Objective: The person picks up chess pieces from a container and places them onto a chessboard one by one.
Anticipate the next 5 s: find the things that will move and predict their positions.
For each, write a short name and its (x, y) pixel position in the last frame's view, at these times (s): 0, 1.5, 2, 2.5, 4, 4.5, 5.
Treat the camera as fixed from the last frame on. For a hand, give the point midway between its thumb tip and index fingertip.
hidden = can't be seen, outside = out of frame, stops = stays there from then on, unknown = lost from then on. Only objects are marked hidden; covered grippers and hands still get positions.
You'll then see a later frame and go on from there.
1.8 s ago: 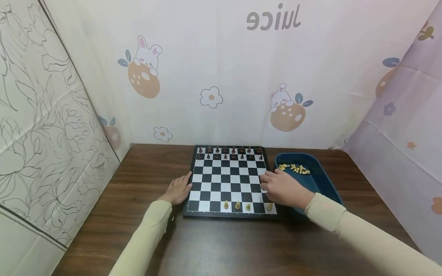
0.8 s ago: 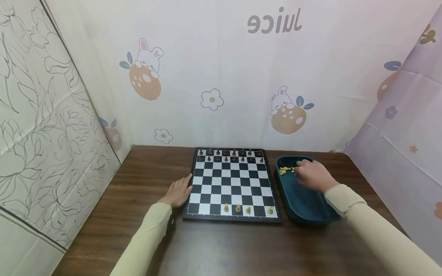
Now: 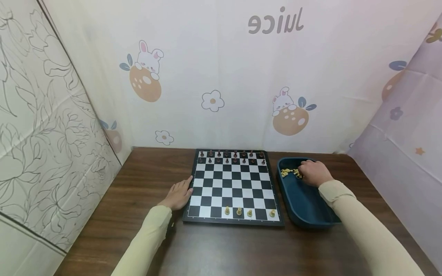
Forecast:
gold chess bishop: hidden hidden hidden hidden (258, 183) (235, 192) (217, 204)
right hand: (311, 178) (310, 175) (311, 176) (310, 176) (265, 184) (241, 192) (223, 204)

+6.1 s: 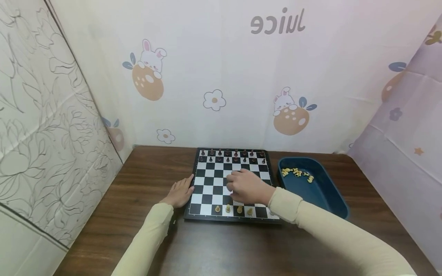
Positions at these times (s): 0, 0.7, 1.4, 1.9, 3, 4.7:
gold chess knight: (311, 179) (311, 179) (311, 179) (311, 179) hidden (273, 197)
right hand: (237, 195) (280, 174) (307, 170) (315, 176) (315, 179) (279, 200)

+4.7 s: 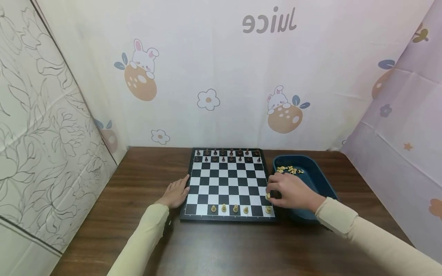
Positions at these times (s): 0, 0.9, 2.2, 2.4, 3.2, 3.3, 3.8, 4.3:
gold chess knight: (268, 195) (257, 207) stops
right hand: (274, 198) (263, 211) (292, 176) (295, 173) (291, 174) stops

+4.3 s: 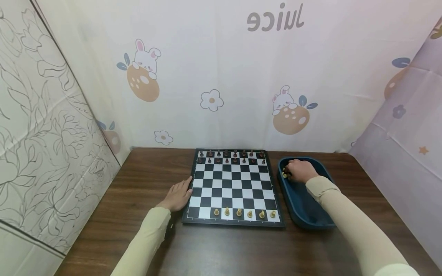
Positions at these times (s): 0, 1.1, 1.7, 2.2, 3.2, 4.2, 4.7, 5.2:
gold chess knight: hidden hidden hidden (285, 172) (239, 183) (208, 204) hidden hidden
right hand: (296, 176) (302, 175) (304, 174) (296, 174) (248, 186) (214, 206) (210, 211) (209, 212)

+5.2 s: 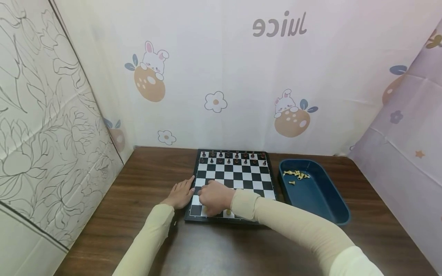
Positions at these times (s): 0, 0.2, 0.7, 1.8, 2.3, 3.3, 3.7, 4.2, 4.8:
gold chess pawn: (292, 183) (292, 183) (292, 183) (292, 183) (292, 183) (291, 182) (291, 182) (290, 177) (275, 195)
right hand: (212, 210) (212, 210) (224, 198) (295, 176) (301, 181) (299, 183) (300, 182) (301, 179) (283, 196)

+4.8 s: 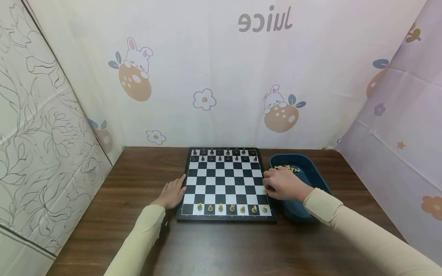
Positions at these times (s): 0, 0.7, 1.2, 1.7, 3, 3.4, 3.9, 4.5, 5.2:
gold chess pawn: (265, 190) (263, 199) stops
gold chess rook: hidden hidden hidden hidden hidden hidden (277, 171) (275, 163) (241, 175)
right hand: (274, 192) (271, 199) (279, 189) (290, 171) (286, 171) (286, 169) (286, 171) (283, 164) (246, 177)

